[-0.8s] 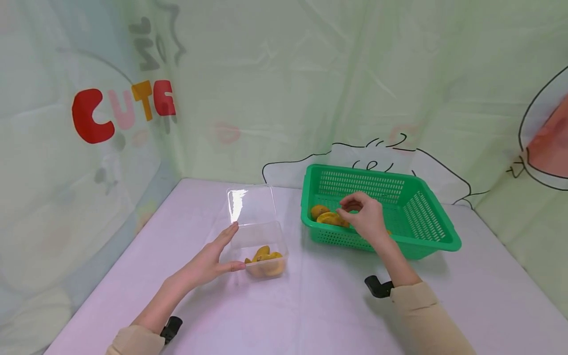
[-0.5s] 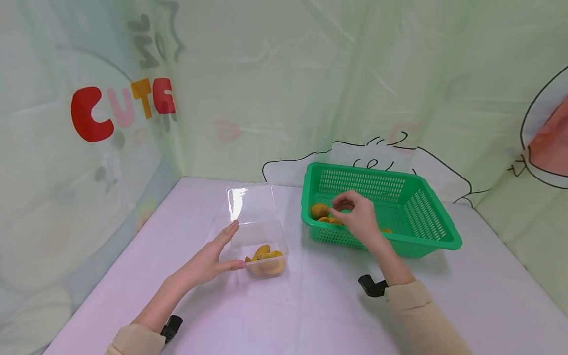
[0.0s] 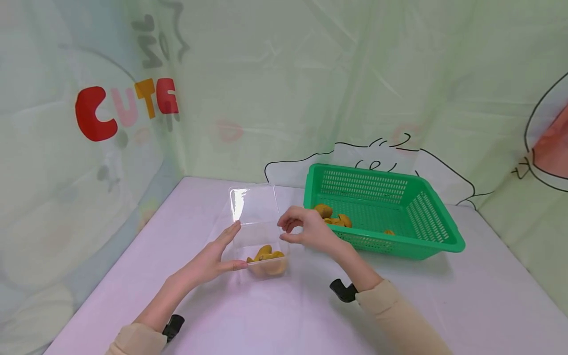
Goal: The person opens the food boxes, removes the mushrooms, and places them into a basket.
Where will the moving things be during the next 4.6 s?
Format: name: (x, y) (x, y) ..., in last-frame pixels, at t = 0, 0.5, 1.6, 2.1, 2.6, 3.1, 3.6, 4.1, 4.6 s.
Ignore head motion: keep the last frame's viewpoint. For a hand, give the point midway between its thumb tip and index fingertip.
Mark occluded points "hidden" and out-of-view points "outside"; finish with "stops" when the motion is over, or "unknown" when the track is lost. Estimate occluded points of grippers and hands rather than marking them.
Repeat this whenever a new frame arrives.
yellow mushroom with thick stem: (274, 263) (274, 263) (275, 264) (271, 245) (297, 216) (338, 203) (322, 209) stops
right hand: (293, 233) (273, 258) (280, 258) (285, 231) (323, 202) (367, 192) (359, 198) (337, 204) (283, 234)

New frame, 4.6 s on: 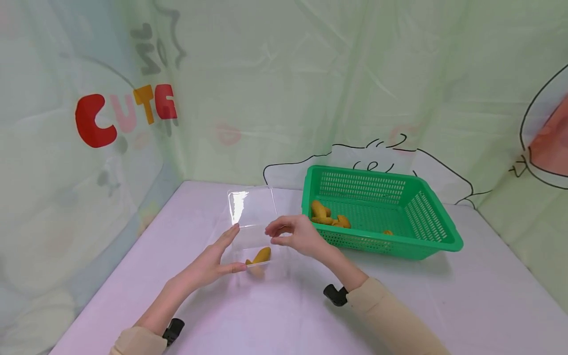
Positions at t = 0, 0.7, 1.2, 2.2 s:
yellow mushroom: (258, 261) (258, 261) (255, 263) (268, 223)
right hand: (282, 235) (264, 258) (261, 264) (279, 222)

